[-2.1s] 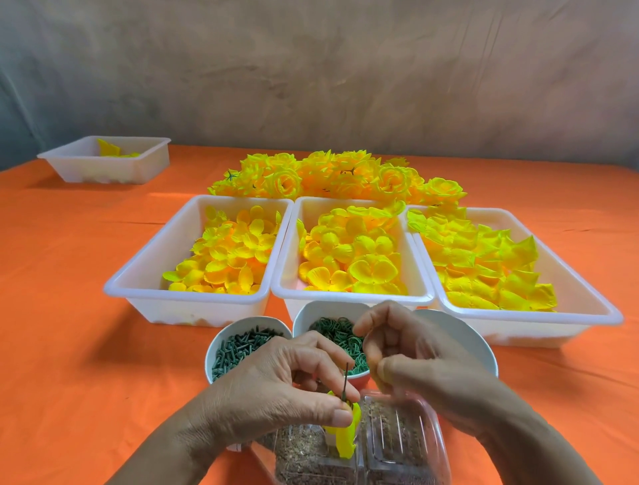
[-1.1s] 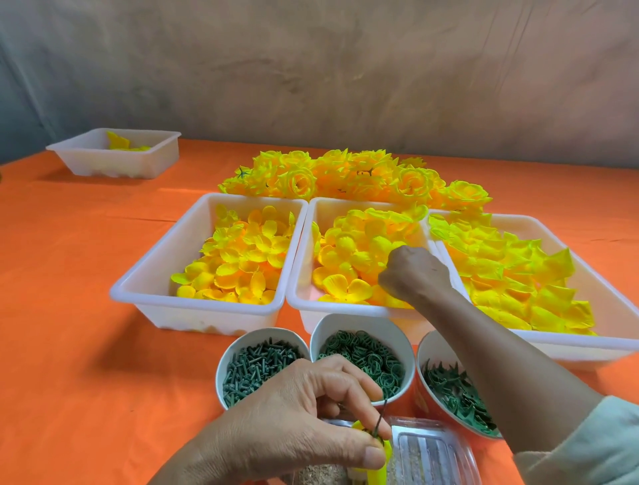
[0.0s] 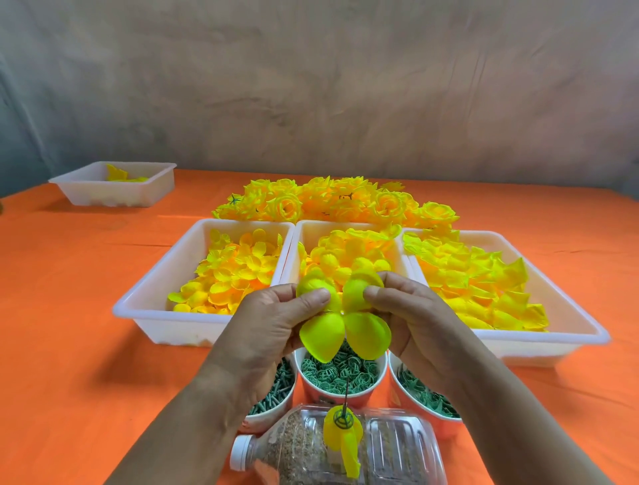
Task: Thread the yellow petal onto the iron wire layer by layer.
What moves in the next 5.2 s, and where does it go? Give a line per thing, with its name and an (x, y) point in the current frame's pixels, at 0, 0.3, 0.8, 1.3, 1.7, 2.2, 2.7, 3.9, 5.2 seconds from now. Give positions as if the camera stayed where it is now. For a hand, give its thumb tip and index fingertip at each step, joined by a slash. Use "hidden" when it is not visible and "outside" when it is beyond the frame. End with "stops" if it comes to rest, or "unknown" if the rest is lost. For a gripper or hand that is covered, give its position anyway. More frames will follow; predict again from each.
yellow four-lobed petal: (343, 313) (350, 318) (358, 308) (346, 298) (345, 301) (338, 295) (340, 277) (330, 270) (333, 269)
left hand: (328, 296)/(336, 294) (343, 300)/(346, 294) (359, 304)/(362, 293) (346, 303)/(334, 288) (348, 296)/(334, 294) (336, 300)/(334, 284) (337, 270)/(335, 269) (322, 243)/(324, 260) (327, 255)/(331, 255)
right hand: (353, 300)/(344, 290) (365, 293)/(350, 294) (369, 275)/(359, 283) (361, 306)/(357, 281) (357, 294)/(360, 275) (355, 294)/(355, 277) (352, 289)/(358, 272) (361, 235)/(355, 229) (368, 228)/(367, 238)

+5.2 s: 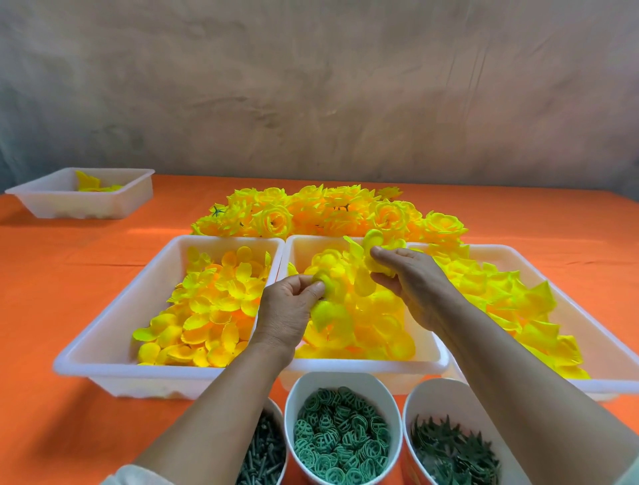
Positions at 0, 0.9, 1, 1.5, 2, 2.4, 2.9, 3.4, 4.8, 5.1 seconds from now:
yellow four-lobed petal: (330, 305) (325, 309) (326, 312) (324, 310) (329, 294) (333, 277) (334, 287) (329, 278) (332, 277) (331, 271)
yellow four-lobed petal: (374, 252) (389, 248) stops
left hand: (323, 283)/(327, 284) (319, 277)/(313, 291) (321, 278)/(311, 291) (325, 278)/(312, 270) (311, 263)/(314, 268) (328, 291)/(322, 276) (322, 278)/(322, 282) (317, 273)/(324, 276) (317, 278)/(326, 276) (318, 275)/(331, 279)
right hand: (370, 250)/(368, 261) (353, 271)/(366, 256) (358, 270)/(354, 250) (332, 293)/(319, 280) (327, 277)/(332, 285) (342, 265)/(343, 270) (342, 270)/(343, 274) (331, 270)/(336, 267) (332, 262)/(335, 268) (332, 268)/(347, 275)

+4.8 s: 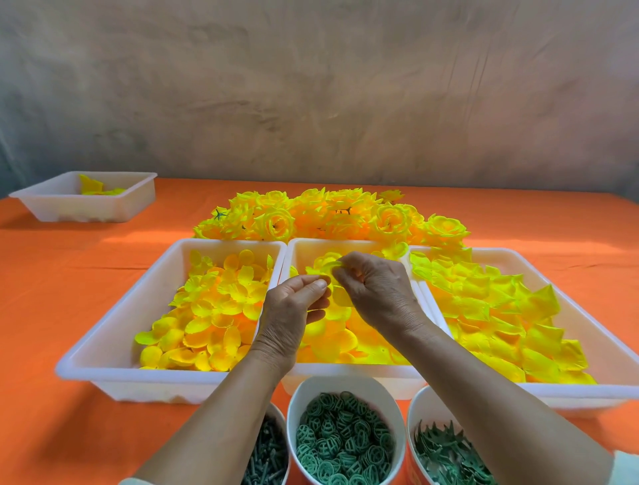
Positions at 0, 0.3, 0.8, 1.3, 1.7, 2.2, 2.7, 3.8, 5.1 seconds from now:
yellow four-lobed petal: (334, 281) (333, 275) (326, 274) (328, 270) (330, 261) (321, 292) (332, 292) (331, 290) outside
left hand: (319, 281)/(328, 280) (321, 278)/(333, 283) (319, 284)/(323, 277) (330, 287)/(324, 294) (319, 275)/(328, 285) (303, 290)/(328, 278) (303, 284)/(320, 289) (332, 291)/(318, 269) outside
right hand: (334, 265)/(337, 272) (334, 272)/(349, 278) (328, 297)/(326, 282) (335, 286)/(329, 279) (327, 292)/(332, 285) (358, 246)/(340, 270) (341, 278)/(338, 266) (333, 278)/(340, 264) outside

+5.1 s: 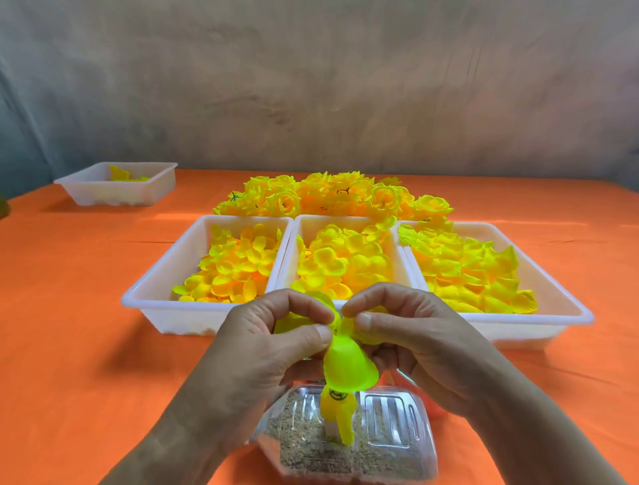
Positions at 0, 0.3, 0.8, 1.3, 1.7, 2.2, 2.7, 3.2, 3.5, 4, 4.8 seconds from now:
yellow four-lobed petal: (337, 337) (339, 344) (343, 348) (342, 353) (340, 351) (339, 352) (339, 354) (339, 355) (337, 357) (340, 385) (344, 398)
left hand: (342, 350)/(340, 328) (340, 356)/(339, 337) (346, 359)/(344, 336) (347, 369)/(341, 338) (356, 379)/(344, 334) (357, 386)/(345, 335) (349, 374)/(346, 339) (349, 388)/(342, 338) (343, 371)/(340, 345) (343, 393)/(343, 373) (357, 393)/(356, 342)
right hand: (352, 326)/(343, 316) (353, 336)/(344, 329) (350, 353)/(348, 331) (353, 357)/(354, 334) (354, 353)/(355, 329) (354, 354)/(355, 330) (353, 352)/(353, 331) (353, 353)/(350, 330) (350, 352)/(349, 332) (344, 379)/(337, 364) (371, 363)/(361, 324)

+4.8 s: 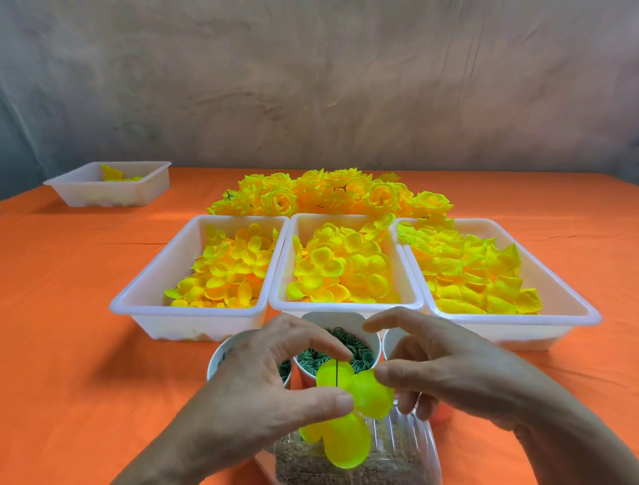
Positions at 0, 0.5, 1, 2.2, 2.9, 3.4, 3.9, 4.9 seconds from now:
yellow four-lobed petal: (342, 408) (342, 425) stops
yellow four-lobed petal: (323, 263) (323, 263) (323, 263) (329, 254) (340, 258) (348, 264) (350, 262) (338, 257)
yellow four-lobed petal: hidden hidden hidden (337, 243) (323, 283) stops
left hand: (355, 410)/(354, 351) (396, 422)/(386, 419) (328, 316)/(355, 315) (321, 267)/(326, 263) (340, 260)/(336, 263) (326, 259)/(336, 264) (332, 259)/(331, 268) (342, 257)/(335, 228)
right hand: (370, 373)/(359, 331) (368, 315)/(362, 314) (337, 270)/(327, 261) (360, 256)/(356, 254) (356, 234)/(350, 250) (349, 258)/(352, 243) (343, 256)/(350, 240) (344, 253)/(336, 219)

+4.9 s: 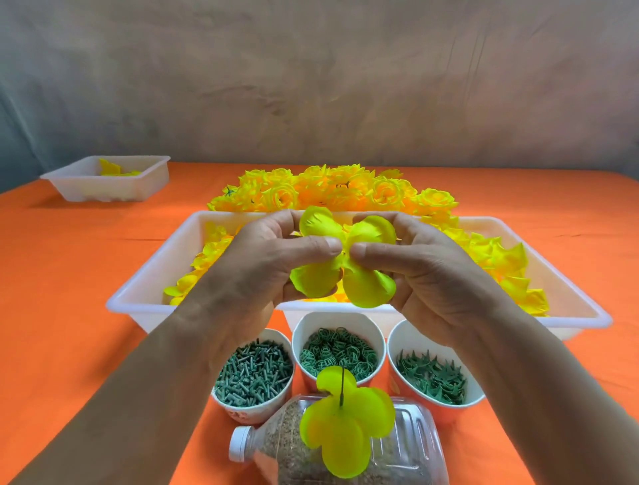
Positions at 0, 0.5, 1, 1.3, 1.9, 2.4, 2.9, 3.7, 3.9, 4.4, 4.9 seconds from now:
yellow four-lobed petal: (343, 257) (344, 355) (345, 362) (343, 365) (342, 368) (341, 371) (346, 385) (343, 401) (342, 403) (342, 414) (340, 417)
left hand: (350, 259)/(341, 228) (337, 357)/(333, 308) (341, 364)/(336, 315) (339, 366)/(333, 316) (339, 374)/(333, 320) (338, 378)/(331, 320) (344, 394)/(341, 343) (335, 396)/(332, 343) (338, 391)/(334, 339) (336, 393)/(331, 356) (323, 388)/(323, 334)
right hand: (351, 255)/(342, 219) (352, 356)/(333, 300) (350, 361)/(333, 309) (351, 364)/(332, 312) (349, 365)/(333, 314) (347, 363)/(334, 314) (349, 376)/(341, 322) (349, 387)/(343, 339) (350, 398)/(345, 342) (353, 399)/(346, 350) (349, 384)/(350, 350)

